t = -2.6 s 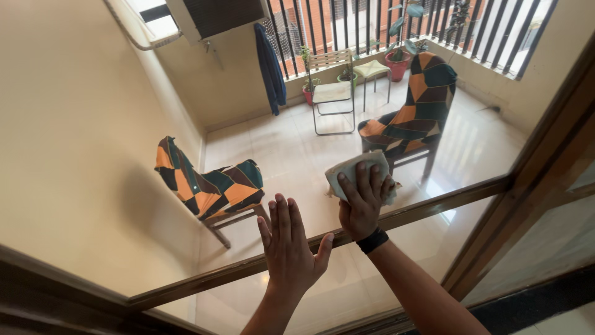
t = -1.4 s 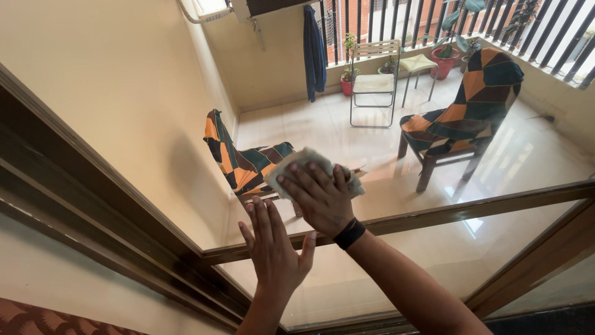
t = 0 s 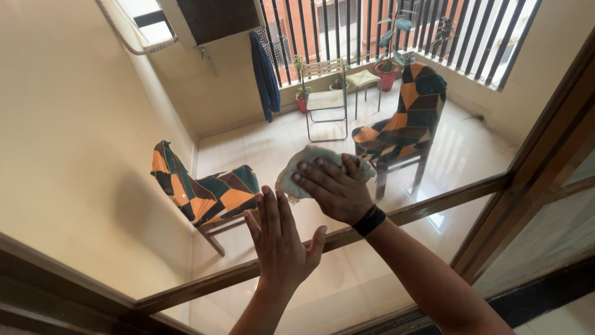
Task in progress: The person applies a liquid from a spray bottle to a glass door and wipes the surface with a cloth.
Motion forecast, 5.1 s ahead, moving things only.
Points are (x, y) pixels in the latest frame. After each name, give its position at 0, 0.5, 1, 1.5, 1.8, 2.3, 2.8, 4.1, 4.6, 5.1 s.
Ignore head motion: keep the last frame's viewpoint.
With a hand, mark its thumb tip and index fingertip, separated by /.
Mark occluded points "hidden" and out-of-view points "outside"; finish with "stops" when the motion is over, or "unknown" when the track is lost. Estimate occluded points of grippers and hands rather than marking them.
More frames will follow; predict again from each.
folded off-white cleaning cloth: (323, 172) (387, 113) (433, 115) (430, 159) (418, 176) (362, 197) (294, 176) (252, 223) (276, 217) (286, 166)
left hand: (322, 227)/(276, 193) (356, 209)/(310, 172) (382, 213)/(343, 174) (388, 224)/(353, 186) (390, 229)/(359, 190) (361, 233)/(325, 196) (298, 235)/(253, 205) (249, 256)/(201, 233) (276, 246)/(232, 218) (295, 223)/(251, 189)
right hand: (311, 183)/(296, 172) (371, 138)/(368, 107) (415, 139)/(426, 107) (412, 176)/(428, 152) (398, 193)/(408, 169) (342, 213)/(340, 194) (273, 196)/(269, 173) (242, 247)/(225, 234) (258, 246)/(245, 232) (277, 180)/(260, 167)

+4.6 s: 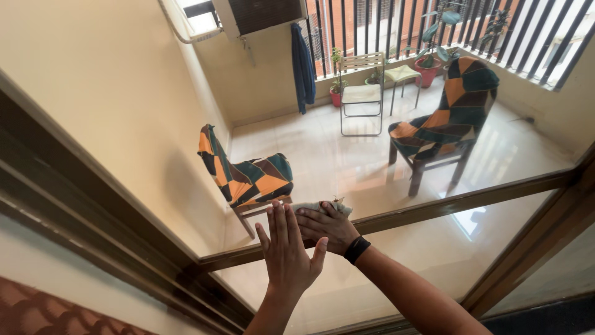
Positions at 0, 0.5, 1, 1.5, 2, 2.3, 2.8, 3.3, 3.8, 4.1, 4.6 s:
folded off-white cleaning cloth: (321, 210) (340, 160) (401, 132) (401, 167) (334, 214) (295, 206) (217, 184) (229, 215) (268, 230) (277, 211) (318, 159)
left hand: (324, 238)/(284, 206) (347, 217)/(306, 179) (350, 225)/(310, 185) (344, 230)/(307, 191) (319, 236)/(279, 201) (284, 230)/(237, 202) (231, 229)/(178, 208) (227, 237)/(175, 218) (251, 236)/(197, 213) (271, 237)/(216, 212) (299, 232)/(247, 200)
right hand: (301, 236)/(290, 222) (330, 172)/(315, 158) (384, 153)/(394, 125) (378, 185)/(391, 160) (317, 234)/(313, 215) (272, 227)/(270, 204) (202, 203)/(185, 186) (215, 248)/(200, 226) (265, 245)/(244, 241) (270, 234)/(253, 218) (307, 174)/(292, 160)

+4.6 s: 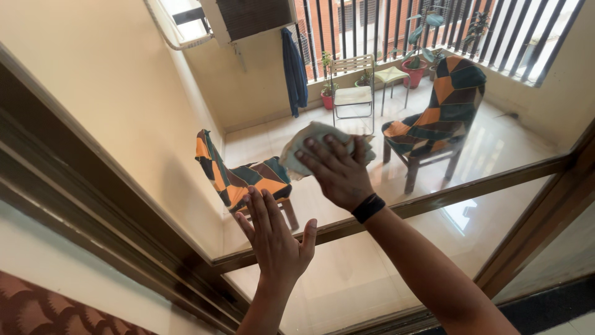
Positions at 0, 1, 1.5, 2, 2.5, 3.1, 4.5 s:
folded off-white cleaning cloth: (324, 151) (322, 192) (254, 180) (277, 211) (303, 169) (363, 141) (322, 213)
left hand: (312, 219)/(262, 191) (293, 228)/(248, 203) (262, 223)/(212, 205) (279, 228)/(231, 205) (311, 227)/(264, 200) (341, 223)/(295, 192) (327, 228)/(281, 200)
right hand: (314, 165)/(301, 153) (307, 209)/(297, 195) (246, 197)/(227, 186) (270, 238)/(253, 225) (305, 174)/(284, 167) (352, 159)/(350, 135) (315, 230)/(300, 219)

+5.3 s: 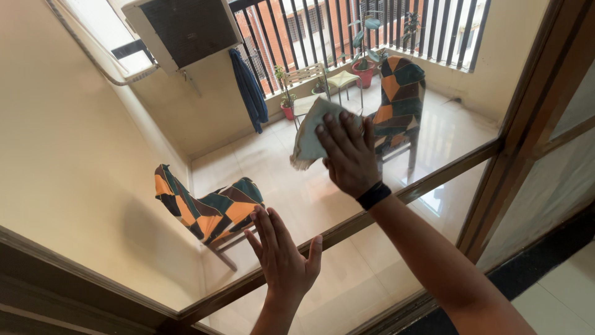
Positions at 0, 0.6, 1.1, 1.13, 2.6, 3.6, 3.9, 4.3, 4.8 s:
folded off-white cleaning cloth: (327, 133) (372, 124) (364, 147) (365, 146) (350, 160) (431, 65) (406, 68) (358, 123) (369, 175)
left hand: (318, 236)/(267, 209) (344, 217)/(293, 192) (352, 212)/(305, 188) (353, 211)/(306, 187) (365, 204)/(319, 181) (392, 179)/(349, 154) (389, 183)/(347, 159) (379, 190)/(330, 171) (384, 194)/(340, 173)
right hand: (325, 152)/(320, 126) (365, 144)/(367, 117) (357, 165)/(360, 141) (355, 167)/(359, 141) (345, 167)/(331, 155) (417, 84)/(432, 54) (388, 92)/(395, 61) (347, 140)/(339, 121) (359, 212)/(349, 180)

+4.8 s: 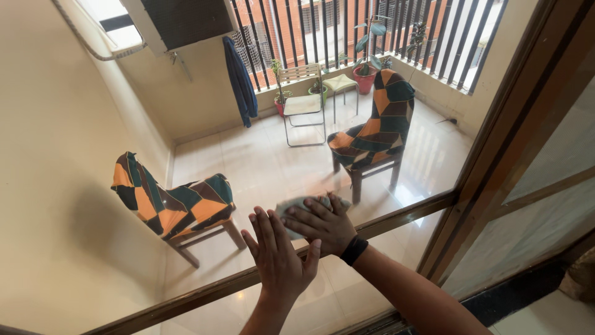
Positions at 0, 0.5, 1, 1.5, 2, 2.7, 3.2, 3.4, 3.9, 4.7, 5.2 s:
folded off-white cleaning cloth: (310, 213) (336, 224) (364, 147) (366, 121) (392, 95) (443, 106) (427, 141) (414, 160) (388, 206) (438, 109) (427, 135)
left hand: (316, 242)/(268, 213) (337, 246)/(290, 214) (348, 231)/(302, 196) (360, 214)/(311, 178) (374, 180)/(334, 141) (416, 181)/(389, 135) (420, 192)/(389, 147) (417, 202)/(386, 158) (403, 228)/(373, 187) (431, 164)/(424, 115) (406, 191)/(386, 146)
right hand: (292, 253)/(285, 218) (321, 244)/(314, 224) (353, 160)/(347, 136) (360, 135)/(350, 108) (380, 116)/(381, 82) (430, 126)/(446, 95) (412, 160)/(422, 133) (397, 179)/(405, 154) (363, 232)/(364, 206) (425, 130)/(428, 100) (412, 154)/(419, 127)

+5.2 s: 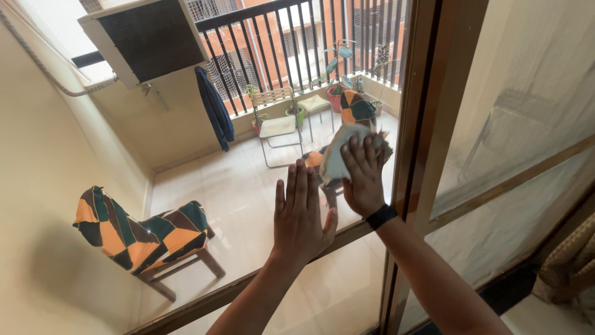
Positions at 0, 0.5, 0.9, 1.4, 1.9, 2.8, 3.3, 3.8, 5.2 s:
folded off-white cleaning cloth: (353, 154) (315, 218) (285, 228) (254, 180) (312, 125) (307, 192) (340, 168) (316, 236) (342, 215)
left hand: (330, 208)/(306, 168) (298, 248)/(261, 214) (267, 259)/(228, 227) (238, 252)/(198, 220) (243, 243)/(205, 207) (278, 260)/(235, 228) (295, 255)/(254, 222) (312, 256)/(275, 220) (341, 263)/(308, 222)
right hand: (344, 171)/(344, 147) (304, 236)/(297, 218) (272, 247)/(261, 231) (254, 188)/(231, 175) (297, 144)/(300, 116) (303, 205)/(284, 196) (323, 187)/(322, 167) (298, 257)/(295, 237) (337, 230)/(336, 211)

